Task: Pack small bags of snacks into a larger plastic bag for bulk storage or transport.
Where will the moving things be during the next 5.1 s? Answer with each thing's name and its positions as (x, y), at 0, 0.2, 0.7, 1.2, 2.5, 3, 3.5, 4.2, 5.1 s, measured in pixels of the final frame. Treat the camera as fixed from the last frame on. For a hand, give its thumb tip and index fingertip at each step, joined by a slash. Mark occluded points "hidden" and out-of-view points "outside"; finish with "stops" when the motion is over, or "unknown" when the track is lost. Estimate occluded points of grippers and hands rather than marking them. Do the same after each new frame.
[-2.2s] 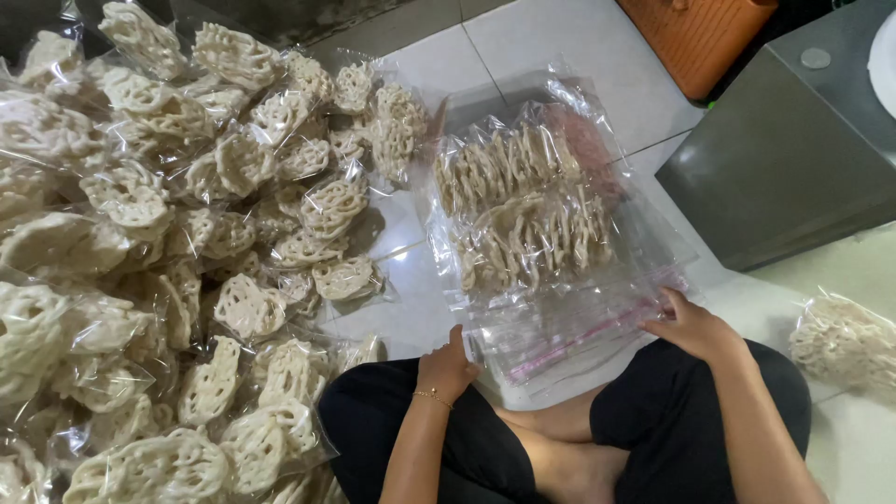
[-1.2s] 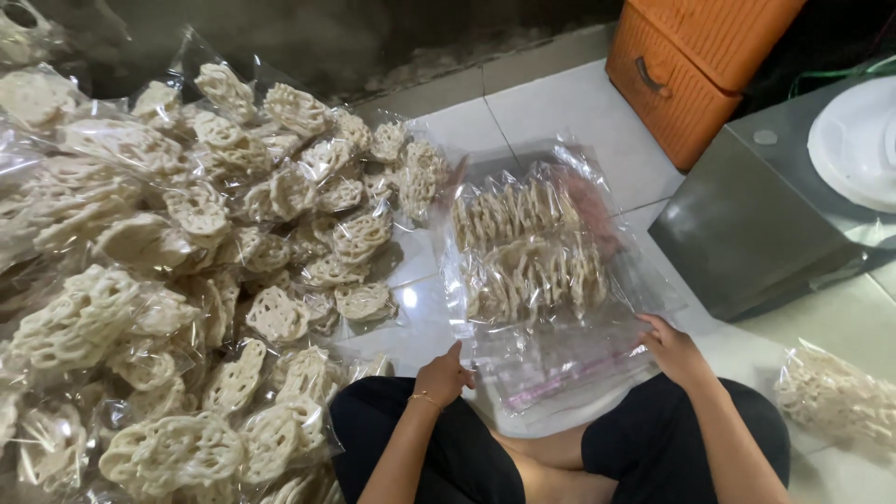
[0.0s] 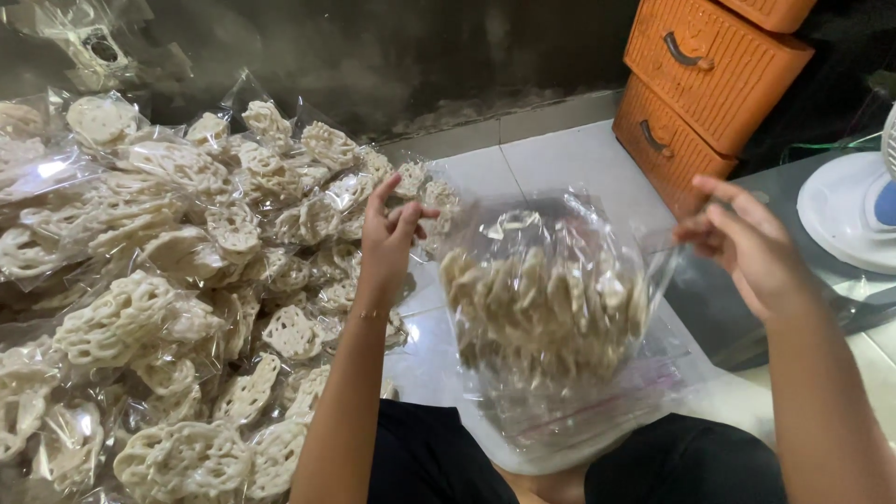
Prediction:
large clear plastic bag of cracker packets: (543, 311) (537, 335) (535, 348) stops
left hand: (415, 206)/(401, 178) (406, 247)/(395, 217) (392, 277)/(384, 255) (493, 373)/(421, 322) (493, 372)/(423, 325) stops
right hand: (713, 208)/(698, 184) (704, 272)/(685, 244) (709, 284)/(690, 256) (721, 279)/(699, 252) (546, 308)/(539, 326) (552, 319)/(550, 334) (543, 316)/(517, 333) (548, 309)/(516, 330) (536, 302)/(494, 335)

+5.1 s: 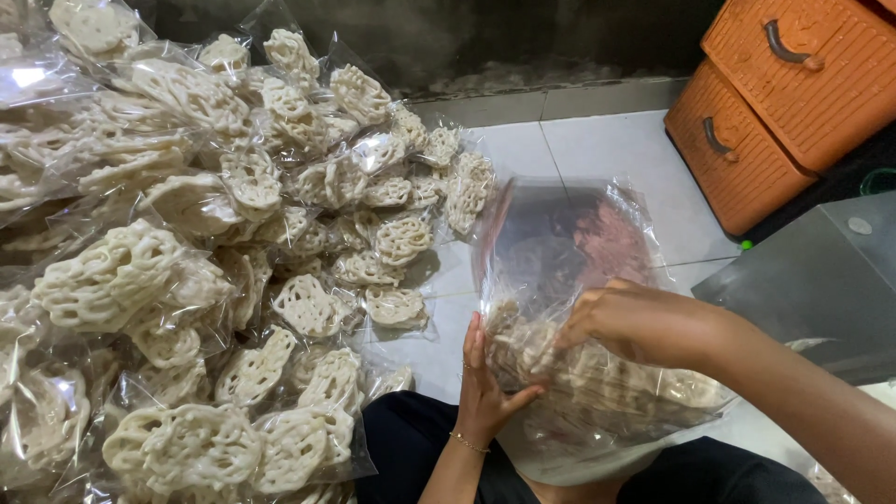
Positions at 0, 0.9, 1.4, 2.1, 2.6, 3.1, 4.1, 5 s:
right hand: (617, 322)/(559, 353) (611, 337)/(553, 345) (622, 342)/(590, 349) (622, 357)/(585, 359) (634, 354)/(609, 359) (646, 365)/(623, 378) (690, 370)/(677, 384) (689, 396)/(675, 398)

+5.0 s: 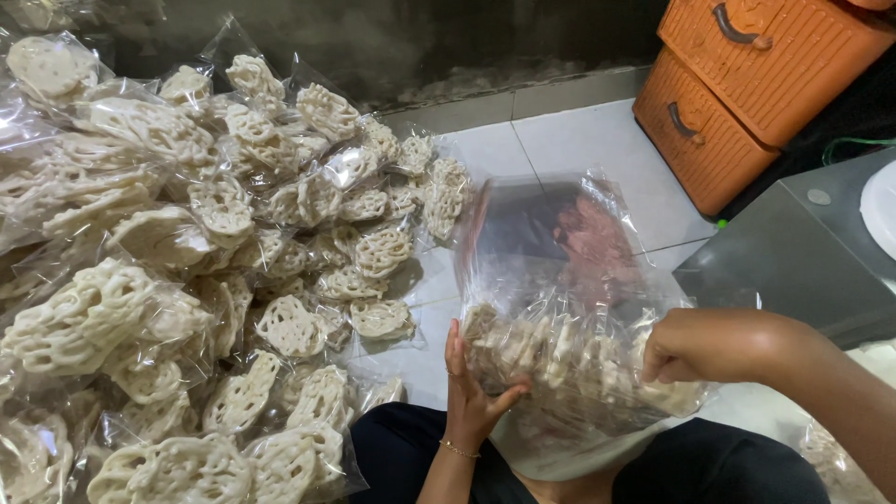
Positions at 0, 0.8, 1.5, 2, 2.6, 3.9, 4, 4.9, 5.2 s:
large clear plastic bag of cracker packets: (577, 363) (576, 365) (577, 367) (577, 370) (595, 378) (588, 382) (587, 383) (588, 391) (589, 391)
left hand: (527, 389)/(460, 338) (527, 392)/(460, 340) (527, 389)/(460, 342) (525, 393)/(453, 344) (476, 369)/(439, 306) (470, 292)/(475, 286) (469, 292)/(467, 285) (457, 293)/(452, 299) (447, 299)/(442, 303)
right hand: (665, 381)/(653, 384) (709, 377)/(697, 386) (726, 379)/(720, 368) (793, 333)/(752, 289) (767, 352)/(758, 326) (753, 334)/(761, 329) (744, 336)/(755, 336) (747, 338)/(771, 346) (762, 349)/(781, 356)

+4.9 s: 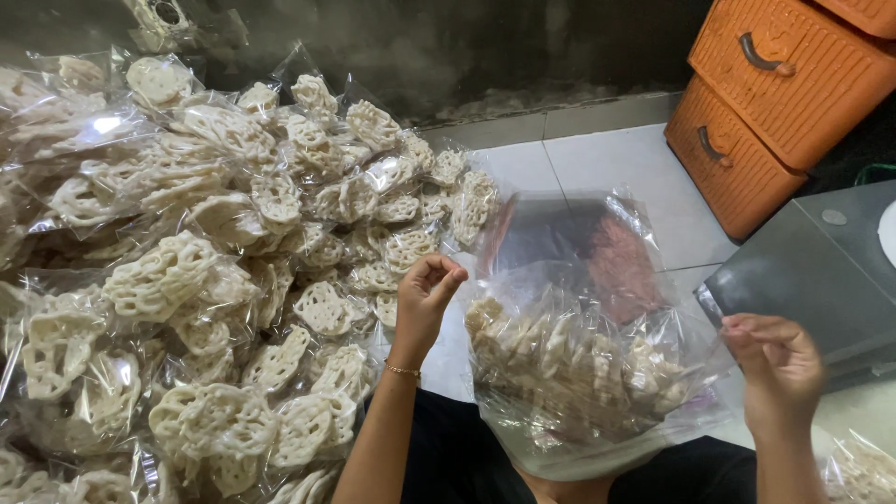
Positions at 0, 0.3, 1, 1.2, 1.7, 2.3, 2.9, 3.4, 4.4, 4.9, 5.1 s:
left hand: (463, 270)/(459, 275) (454, 274)/(450, 278) (436, 282)/(428, 282) (437, 284)/(428, 285) (445, 279)/(433, 278) (448, 283)/(439, 283) (452, 285)/(444, 283) (448, 284)/(444, 271) (557, 358)/(547, 357) stops
right hand: (732, 333)/(754, 341) (744, 342)/(761, 350) (777, 359)/(793, 368) (791, 366)/(795, 374) (824, 363)/(811, 368) (790, 357)/(788, 362) (764, 369)/(779, 362) (780, 368)/(782, 365) (804, 339)/(785, 304) (610, 333)/(589, 251) (614, 316)/(584, 252)

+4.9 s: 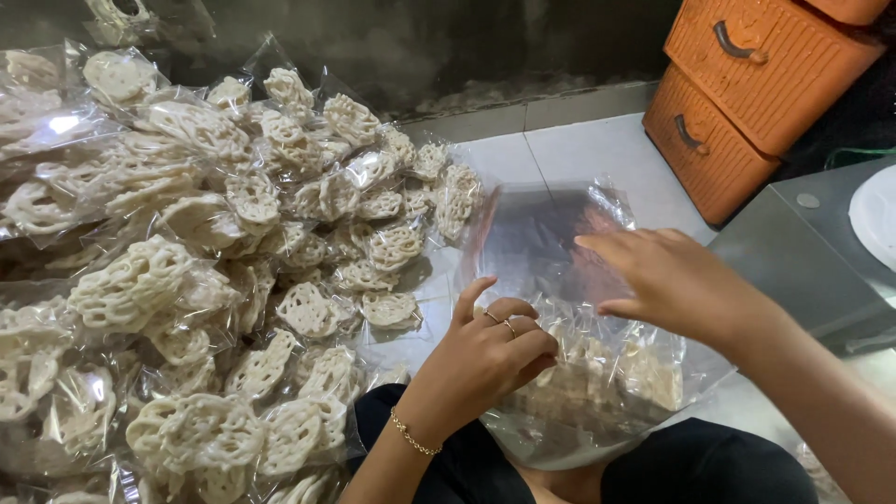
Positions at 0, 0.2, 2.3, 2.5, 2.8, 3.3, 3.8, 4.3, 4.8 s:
large clear plastic bag of cracker packets: (580, 371) (578, 372) (580, 347) (584, 350) (585, 355) (583, 362) (586, 371) stops
left hand: (550, 354)/(545, 352) (550, 355)/(543, 353) (550, 349)/(544, 342) (550, 341)/(544, 341) (548, 344)/(544, 341) (404, 311)/(387, 268) (454, 307)/(457, 286) (468, 306)/(475, 297) (439, 295)/(446, 290)

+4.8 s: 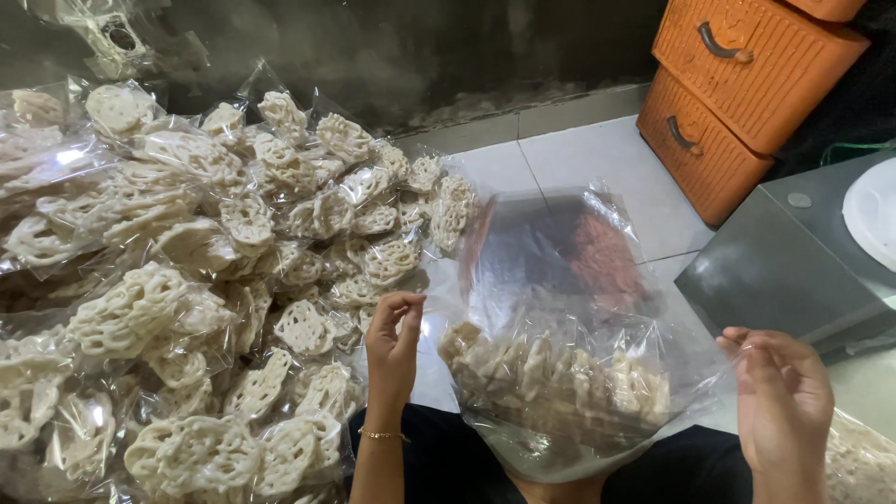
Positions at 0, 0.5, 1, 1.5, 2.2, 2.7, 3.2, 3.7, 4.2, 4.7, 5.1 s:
large clear plastic bag of cracker packets: (554, 375) (554, 375) (553, 376) (560, 377) (595, 386) (580, 309) (563, 267) (562, 281) (564, 288) (565, 293) (565, 297)
left hand: (416, 306)/(424, 301) (425, 308)/(427, 303) (427, 306)/(426, 301) (419, 310)/(415, 313) (435, 299)/(430, 302) (453, 230)/(450, 237) (442, 232)/(439, 236) (440, 251)/(439, 259) (434, 260)/(467, 264) (434, 267)/(439, 276) (435, 269)/(440, 277)
right hand: (752, 352)/(758, 344) (734, 357)/(737, 350) (714, 356)/(730, 354) (757, 356)/(770, 362) (868, 372)/(831, 356) (768, 239)/(789, 249) (723, 239)/(740, 242) (734, 266)/(732, 269) (738, 280)/(739, 287) (733, 287)/(735, 291) (734, 292)/(737, 298)

